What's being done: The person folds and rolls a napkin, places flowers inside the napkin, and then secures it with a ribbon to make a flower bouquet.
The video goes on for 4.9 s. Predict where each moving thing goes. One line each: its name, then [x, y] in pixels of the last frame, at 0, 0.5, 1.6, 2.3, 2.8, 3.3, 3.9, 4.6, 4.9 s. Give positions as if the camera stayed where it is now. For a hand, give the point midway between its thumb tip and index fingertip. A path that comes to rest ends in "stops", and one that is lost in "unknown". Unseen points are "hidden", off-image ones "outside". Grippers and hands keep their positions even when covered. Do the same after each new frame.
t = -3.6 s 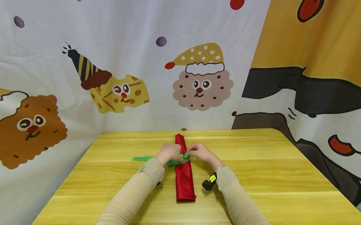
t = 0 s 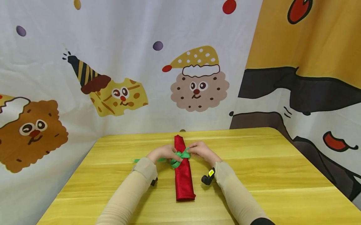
left hand: [177, 159] [174, 159] [155, 161] [147, 164] [143, 164] [138, 163] [137, 155] [132, 156] [130, 156]
right hand: [187, 151] [190, 150] [207, 148] [219, 151] [225, 157] [230, 156] [231, 150] stops

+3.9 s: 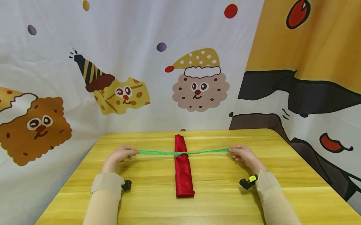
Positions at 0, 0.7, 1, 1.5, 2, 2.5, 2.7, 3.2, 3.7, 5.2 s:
left hand: [139, 153] [134, 154] [132, 153] [129, 153] [129, 153] [128, 154] [127, 153] [126, 154] [119, 154] [123, 154]

